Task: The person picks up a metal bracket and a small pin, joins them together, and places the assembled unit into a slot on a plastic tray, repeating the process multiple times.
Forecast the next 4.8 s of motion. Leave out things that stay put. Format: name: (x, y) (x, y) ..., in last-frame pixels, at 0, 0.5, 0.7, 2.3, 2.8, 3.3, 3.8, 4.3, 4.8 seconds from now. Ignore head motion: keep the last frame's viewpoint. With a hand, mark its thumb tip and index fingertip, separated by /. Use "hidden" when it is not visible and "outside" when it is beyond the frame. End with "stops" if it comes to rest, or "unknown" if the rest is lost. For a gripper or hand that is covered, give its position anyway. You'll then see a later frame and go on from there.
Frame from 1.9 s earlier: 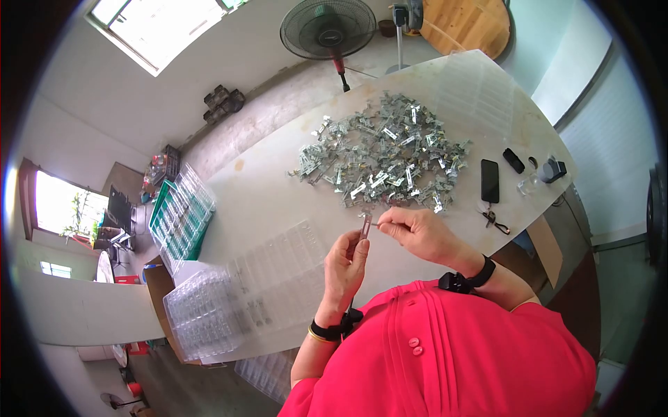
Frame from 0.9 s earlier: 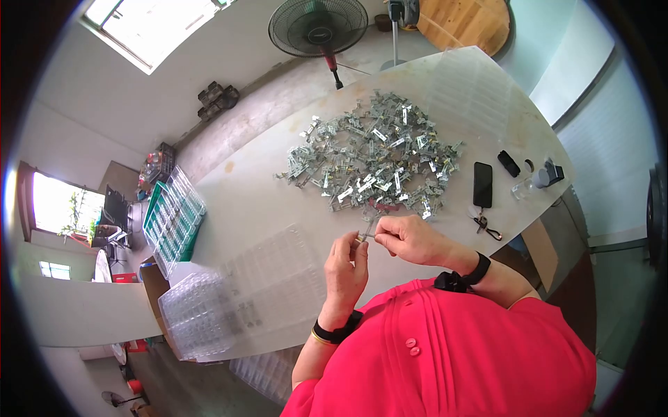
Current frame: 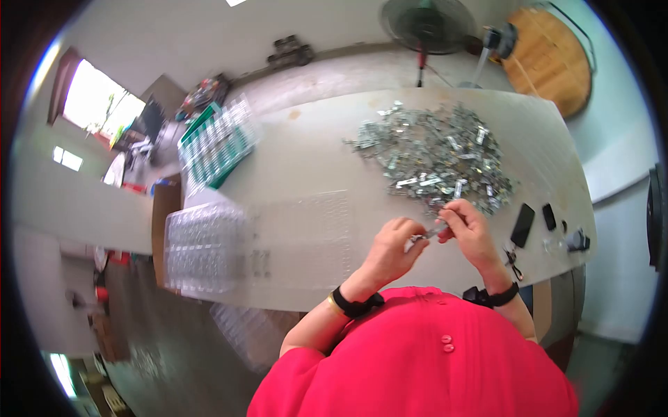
small metal pin: (437, 218) (419, 205) (406, 224) hidden (407, 233) (449, 226) (475, 206) (466, 196) (462, 197)
metal bracket: (429, 234) (369, 230) (289, 226) (265, 226) stops
left hand: (422, 239)/(420, 230) (369, 236)/(365, 232) (292, 227)/(292, 228) (250, 237)/(250, 234) (259, 236)/(261, 234) (378, 200)/(379, 199) (391, 175)/(388, 176) (395, 163)/(388, 162) (403, 166)/(398, 167)
right hand: (446, 211)/(443, 214) (423, 211)/(418, 210) (413, 226)/(409, 226) unknown

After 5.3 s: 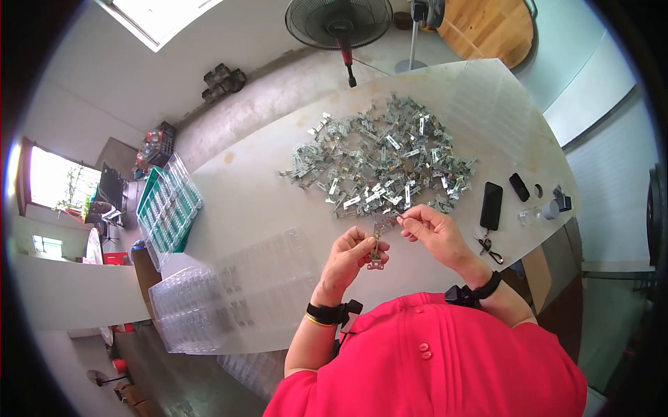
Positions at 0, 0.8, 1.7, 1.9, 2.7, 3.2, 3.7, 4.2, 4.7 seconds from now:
small metal pin: (398, 217) (372, 250) (375, 257) (377, 255) (376, 243) (351, 275) (355, 275) (375, 261) (390, 258)
metal bracket: (376, 248) (353, 269) (363, 260) (366, 260) (359, 270) (332, 273) (334, 274) (360, 268) (385, 271)
left hand: (370, 237)/(371, 241) (348, 268)/(357, 269) (363, 270)/(354, 266) (368, 270)/(359, 266) (359, 280)/(354, 279) (329, 284)/(334, 284) (333, 285)/(332, 285) (361, 279)/(353, 275) (390, 279)/(381, 272)
right hand: (406, 223)/(402, 223) (381, 258)/(379, 258) (386, 261)/(382, 250) (387, 260)/(381, 252) (381, 255)/(381, 256) (359, 282)/(361, 282) (363, 281)/(366, 280) (384, 258)/(375, 257) (393, 251)/(392, 256)

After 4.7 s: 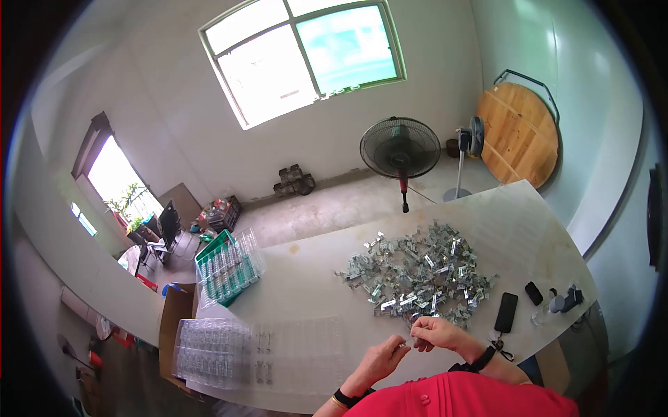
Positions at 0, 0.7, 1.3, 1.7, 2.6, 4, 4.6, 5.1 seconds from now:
small metal pin: (410, 335) (393, 340) (387, 335) (395, 332) (405, 322) (382, 329) (385, 333) (396, 330)
metal bracket: (405, 342) (386, 343) (371, 343) (370, 338) (395, 326) (381, 351) (373, 336) (401, 339)
left hand: (407, 348)/(401, 343) (384, 347)/(387, 341) (364, 349)/(375, 340) (363, 333)/(374, 338) (386, 325)/(397, 334) (373, 351)/(375, 353) (365, 336)/(375, 344) (392, 341)/(394, 343)
right hand: (413, 329)/(412, 335) (400, 342)/(398, 341) (393, 339)/(388, 341) (398, 334)/(397, 338) (412, 324)/(410, 326) (386, 332)/(386, 334) (391, 337)/(391, 339) (407, 331)/(402, 333)

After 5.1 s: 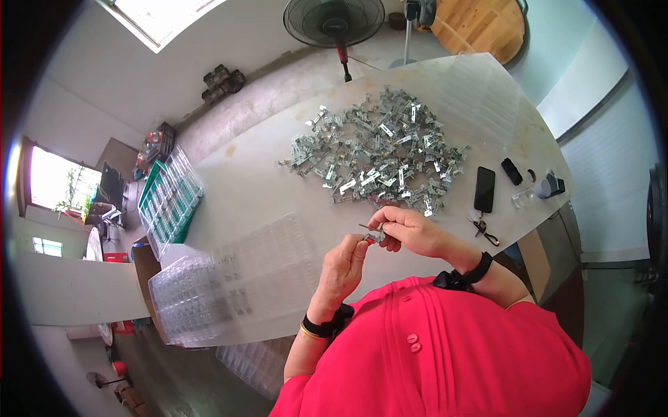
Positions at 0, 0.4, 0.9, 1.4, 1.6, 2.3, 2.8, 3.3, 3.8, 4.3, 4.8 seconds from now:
small metal pin: (364, 226) (373, 211) (369, 218) (366, 219) (367, 212) (368, 229) (381, 206) (376, 214) (357, 221) (343, 236) (335, 246)
metal bracket: (374, 237) (387, 234) (366, 231) (360, 243) (355, 233) (361, 235) (367, 223) (372, 230) (330, 244) (240, 296) (245, 294)
left hand: (363, 242)/(365, 243) (378, 242)/(375, 240) (364, 238)/(361, 233) (351, 250)/(367, 261) (352, 251)/(358, 256) (363, 247)/(356, 245) (361, 240)/(359, 241) (369, 242)/(370, 241) (337, 249)/(327, 247) (249, 295)/(246, 299) (254, 297)/(249, 298)
right hand: (380, 226)/(373, 228) (380, 214)/(379, 215) (377, 218)/(376, 221) (373, 218)/(372, 222) (376, 215)/(375, 214) (374, 232)/(378, 234) (389, 209)/(388, 213) (383, 208)/(382, 212) (362, 219)/(360, 221) (349, 238)/(349, 240) (340, 249)/(342, 251)

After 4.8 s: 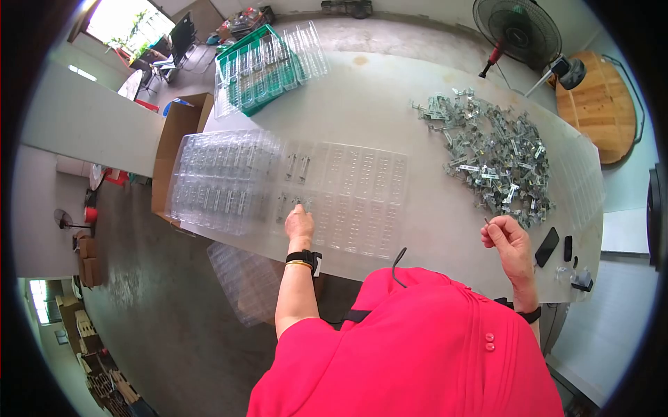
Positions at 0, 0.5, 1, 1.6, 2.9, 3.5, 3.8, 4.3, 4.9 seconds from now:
small metal pin: (486, 220) (482, 221) (482, 223) (496, 229) (543, 225) (535, 225) (521, 223) (505, 224) (509, 225)
metal bracket: hidden hidden hidden hidden hidden (494, 213) (489, 227) (486, 217) (495, 223)
left hand: (309, 214)/(302, 212) (311, 214)/(304, 214) (311, 216)/(305, 215) (370, 188)/(364, 188) (469, 170)/(471, 168) (498, 196)/(498, 200) (495, 215)/(496, 221) (480, 218)/(484, 216) (486, 226)/(495, 216)
right hand: (492, 225)/(488, 228) (487, 226)/(483, 228) (488, 228)/(484, 231) (501, 233)/(498, 237) (546, 229)/(543, 232) (539, 230)/(535, 235) (527, 231)/(523, 233) (511, 232)/(506, 232) (515, 235)/(513, 227)

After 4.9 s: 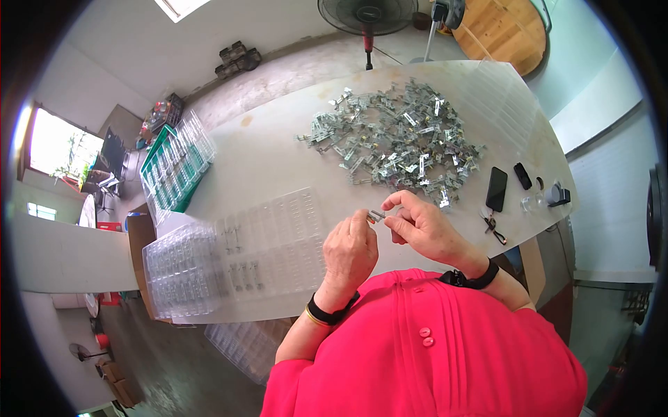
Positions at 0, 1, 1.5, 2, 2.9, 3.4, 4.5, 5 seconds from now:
small metal pin: (379, 215) (413, 181) (394, 207) (380, 221) (391, 206) (389, 224) (405, 238) (395, 217)
metal bracket: (371, 218) (398, 206) (379, 208) (373, 225) (393, 240) (374, 206) (403, 225) (380, 218)
left hand: (363, 225)/(365, 213) (389, 212)/(392, 204) (371, 213)/(375, 209) (363, 233)/(367, 222) (377, 242)/(385, 234) (364, 195)/(370, 185) (396, 221)/(398, 225) (367, 216)/(374, 218)
right hand: (389, 220)/(388, 213) (419, 187)/(418, 191) (404, 212)/(403, 214) (393, 224)/(386, 223) (394, 213)/(395, 219) (397, 226)/(396, 229) (417, 240)/(418, 235) (404, 223)/(406, 220)

